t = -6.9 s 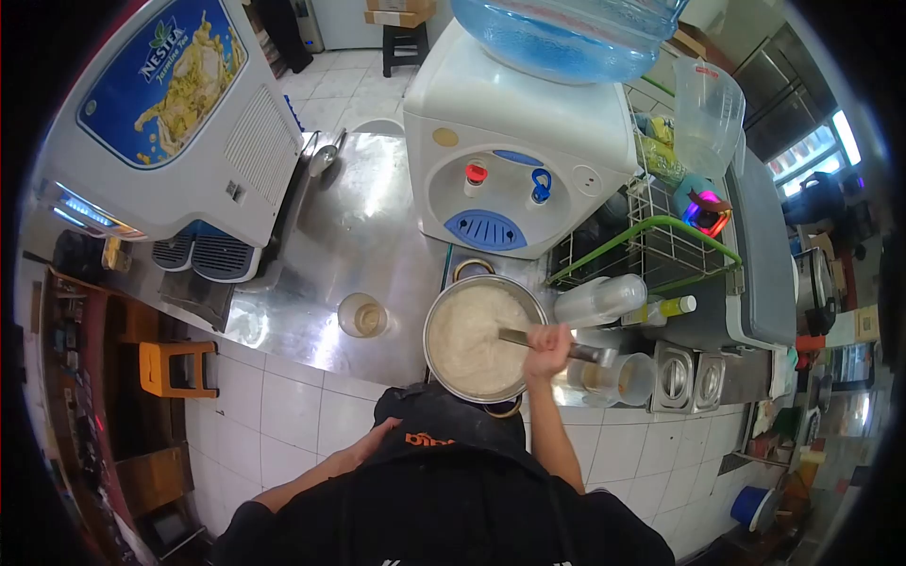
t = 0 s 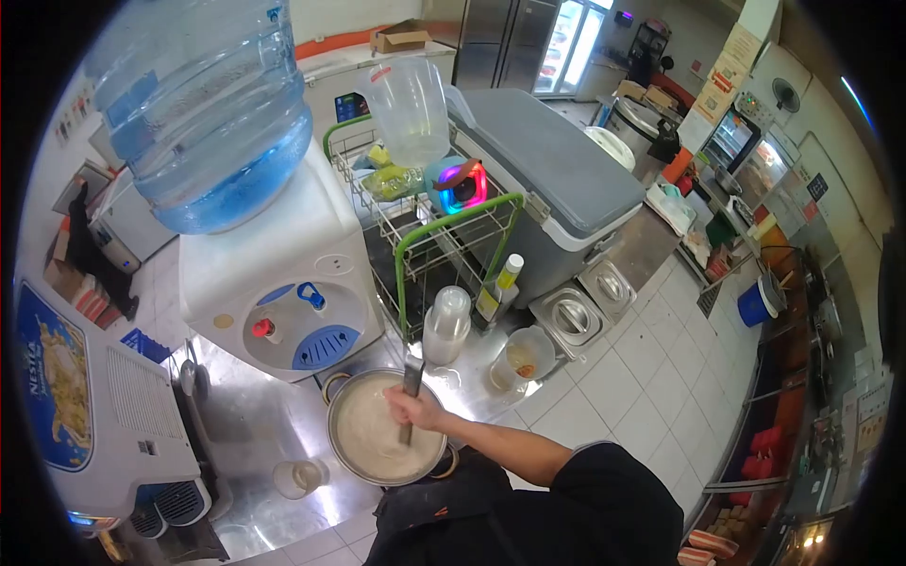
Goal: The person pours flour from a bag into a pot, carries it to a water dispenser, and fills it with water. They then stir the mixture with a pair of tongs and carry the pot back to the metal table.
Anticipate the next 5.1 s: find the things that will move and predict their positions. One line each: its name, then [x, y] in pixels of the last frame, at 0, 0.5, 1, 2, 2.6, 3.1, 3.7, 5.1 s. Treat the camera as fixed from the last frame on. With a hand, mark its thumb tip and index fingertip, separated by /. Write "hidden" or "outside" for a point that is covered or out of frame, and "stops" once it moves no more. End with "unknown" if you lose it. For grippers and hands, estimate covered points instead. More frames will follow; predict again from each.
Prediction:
metal tongs: [409, 400] [416, 386] [397, 416] [397, 418] [429, 378] [393, 408] [410, 390] [404, 422]
right hand: [389, 383]/[404, 404] [403, 367]/[410, 389] [393, 384]/[405, 405] [386, 385]/[401, 406] [411, 356]/[419, 376] [392, 374]/[401, 399] [396, 368]/[410, 392] [387, 403]/[405, 421]

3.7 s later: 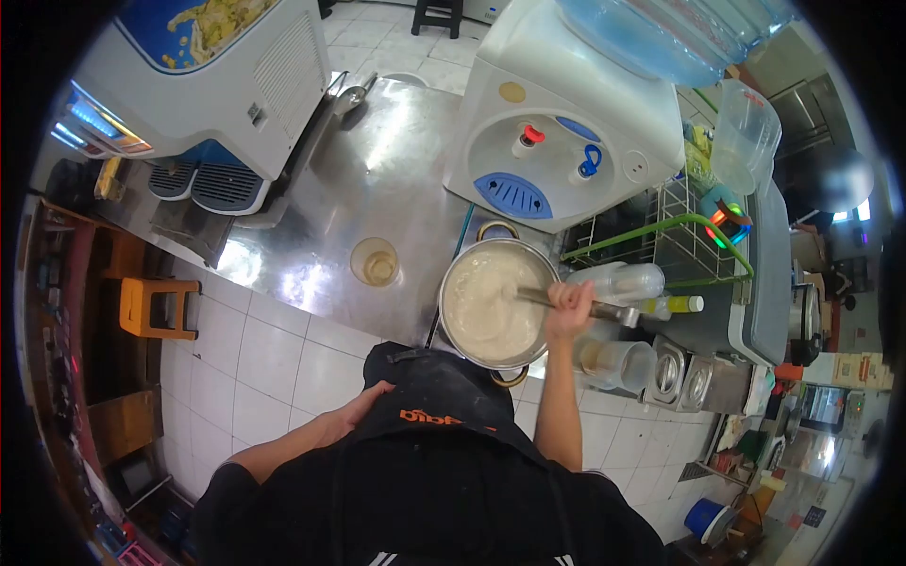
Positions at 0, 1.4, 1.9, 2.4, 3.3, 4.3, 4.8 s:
metal tongs: [569, 303] [548, 322] [541, 334] [542, 337] [586, 313] [584, 366] [576, 358]
right hand: [579, 277]/[565, 304] [554, 295]/[548, 321] [524, 319]/[531, 330] [533, 329]/[536, 340] [608, 291]/[595, 305] [570, 374]/[583, 372] [559, 367]/[570, 366]

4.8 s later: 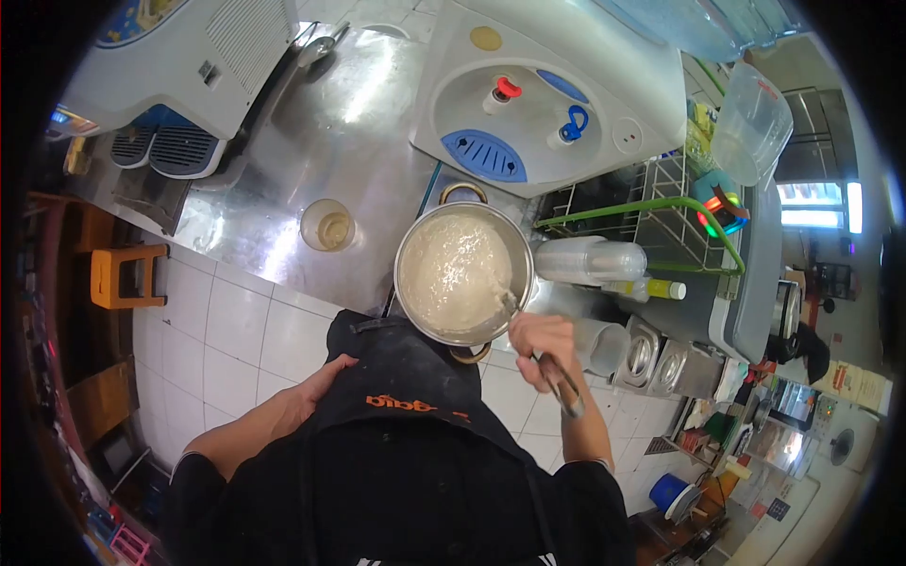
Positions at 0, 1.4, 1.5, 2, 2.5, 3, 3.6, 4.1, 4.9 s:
metal tongs: [539, 348] [557, 331] [558, 308] [525, 280] [511, 285] [541, 286] [535, 285] [527, 279] [541, 280]
right hand: [519, 358]/[532, 355] [551, 324]/[550, 335] [549, 296]/[547, 311] [537, 259]/[527, 275] [521, 265]/[516, 282] [559, 270]/[548, 282] [548, 260]/[542, 279] [542, 259]/[533, 272] [552, 254]/[544, 270]

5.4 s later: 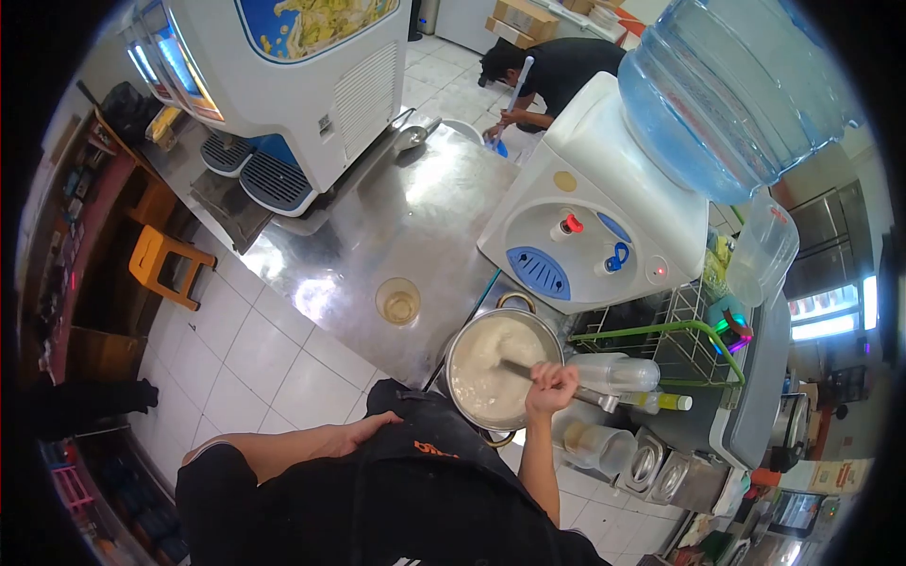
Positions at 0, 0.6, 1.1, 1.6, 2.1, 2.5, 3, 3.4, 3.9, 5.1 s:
metal tongs: [551, 383] [562, 390] [534, 389] [562, 395] [557, 382] [544, 381] [564, 387] [571, 385] [544, 338] [542, 378]
right hand: [578, 370]/[567, 380] [582, 370]/[564, 381] [551, 372]/[542, 388] [579, 370]/[568, 387] [572, 363]/[559, 380] [568, 369]/[547, 375] [577, 367]/[558, 383] [591, 366]/[569, 378] [521, 328]/[531, 340] [570, 363]/[553, 378]

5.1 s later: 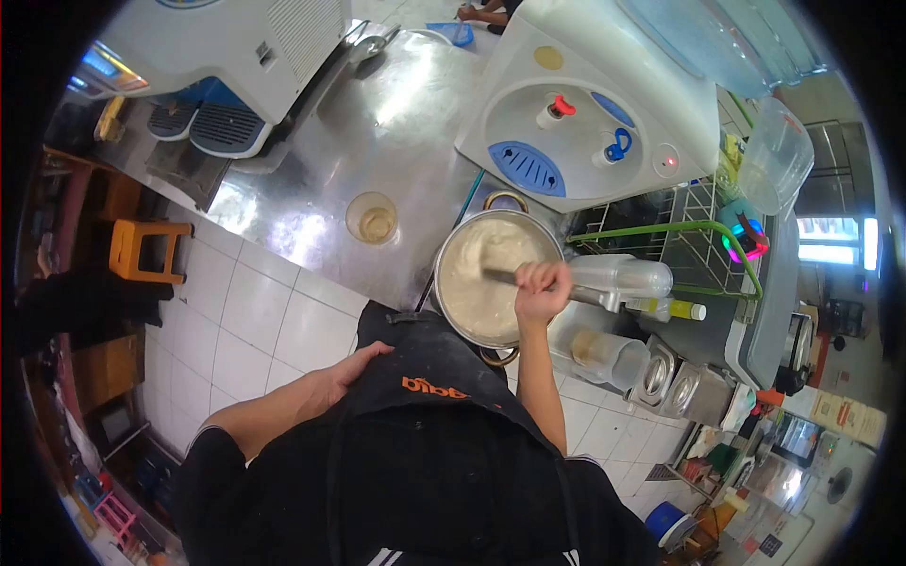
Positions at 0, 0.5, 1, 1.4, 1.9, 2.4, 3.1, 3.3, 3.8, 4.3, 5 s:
metal tongs: [544, 286] [561, 287] [553, 276] [545, 282] [560, 290] [572, 282] [567, 249] [514, 235] [541, 242] [506, 299] [503, 294]
left hand: [393, 346]/[406, 365] [392, 344]/[407, 362] [397, 349]/[412, 366] [398, 348]/[411, 367] [396, 350]/[411, 370] [385, 360]/[364, 368] [439, 253]/[444, 240] [424, 255]/[431, 250] [433, 253]/[435, 250] stops
right hand: [574, 267]/[555, 286] [569, 257]/[558, 280] [579, 255]/[558, 272] [568, 258]/[549, 278] [566, 257]/[558, 282] [587, 262]/[567, 276] [554, 225]/[552, 251] [503, 228]/[509, 248] [516, 240]/[527, 246] [506, 273]/[508, 291] [505, 263]/[501, 283]

